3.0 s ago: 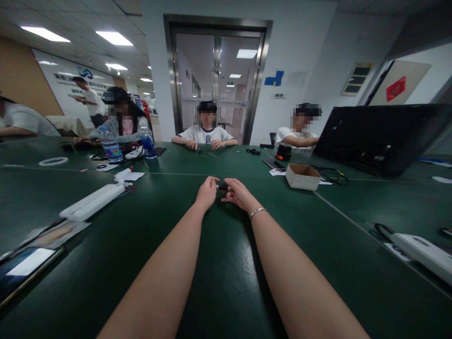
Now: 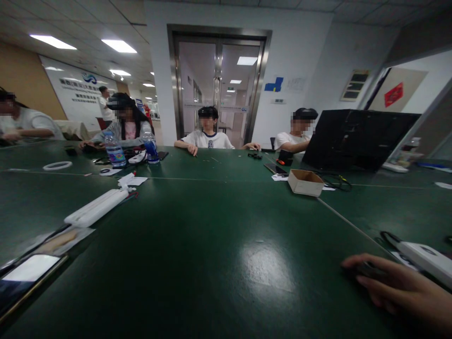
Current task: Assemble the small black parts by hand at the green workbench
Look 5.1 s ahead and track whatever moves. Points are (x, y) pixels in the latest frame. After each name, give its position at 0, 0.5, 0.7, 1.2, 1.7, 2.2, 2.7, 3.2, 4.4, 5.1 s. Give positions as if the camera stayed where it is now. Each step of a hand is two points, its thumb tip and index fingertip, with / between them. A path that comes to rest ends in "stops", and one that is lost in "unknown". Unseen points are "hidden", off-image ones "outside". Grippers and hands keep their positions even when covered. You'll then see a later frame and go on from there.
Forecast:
small black plastic part: (367, 270) (239, 192) (238, 192) (236, 192) (235, 193) (232, 192) (232, 192) (231, 190) (232, 193) (233, 195)
right hand: (355, 276)/(342, 269) (234, 198)/(233, 195) (232, 197)/(231, 195) (231, 197)/(231, 195) (232, 199)/(230, 195) (229, 198)/(228, 196) (236, 193)/(233, 188) (234, 190)/(232, 187) (235, 188)/(234, 192) (234, 194)/(237, 194)

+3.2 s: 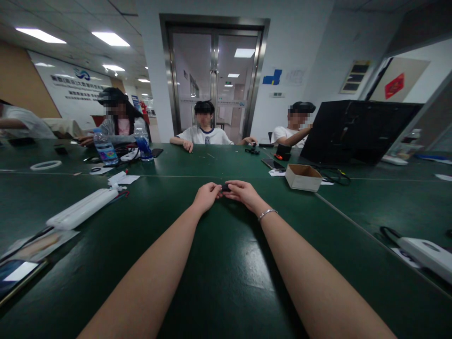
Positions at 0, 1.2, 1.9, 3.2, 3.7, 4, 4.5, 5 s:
left hand: (221, 186)/(221, 191) (223, 193)/(222, 187) (224, 197)/(222, 191) stops
right hand: (229, 187)/(226, 184) (230, 185)/(228, 189) (227, 192)/(231, 191) (228, 193)/(231, 192) (230, 188)/(233, 196) (228, 191)/(233, 194) (229, 192)/(231, 193) (229, 194)/(230, 189)

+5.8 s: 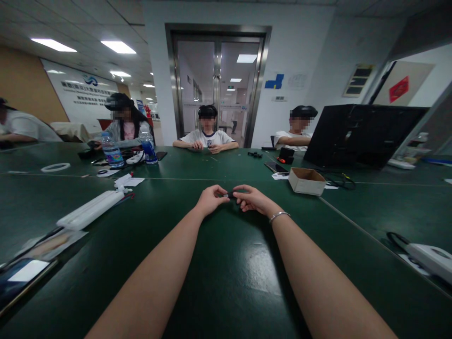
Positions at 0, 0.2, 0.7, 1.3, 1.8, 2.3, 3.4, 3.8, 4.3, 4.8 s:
left hand: (229, 200)/(226, 195) (230, 202)/(227, 196) (231, 201)/(227, 195) (230, 201)/(226, 195) (230, 199)/(226, 194) (231, 196)/(228, 194) (229, 191)/(225, 193) stops

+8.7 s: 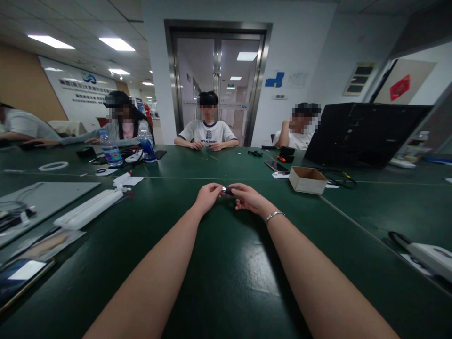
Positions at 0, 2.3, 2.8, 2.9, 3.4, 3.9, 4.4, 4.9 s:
small black plastic part: (227, 190) (188, 210) (217, 196) (212, 193) (224, 196) (223, 191) stops
left hand: (223, 187)/(225, 189) (198, 213)/(193, 216) (226, 197)/(222, 197) (222, 197)/(219, 195) (220, 193)/(222, 191) (220, 185)/(220, 186) stops

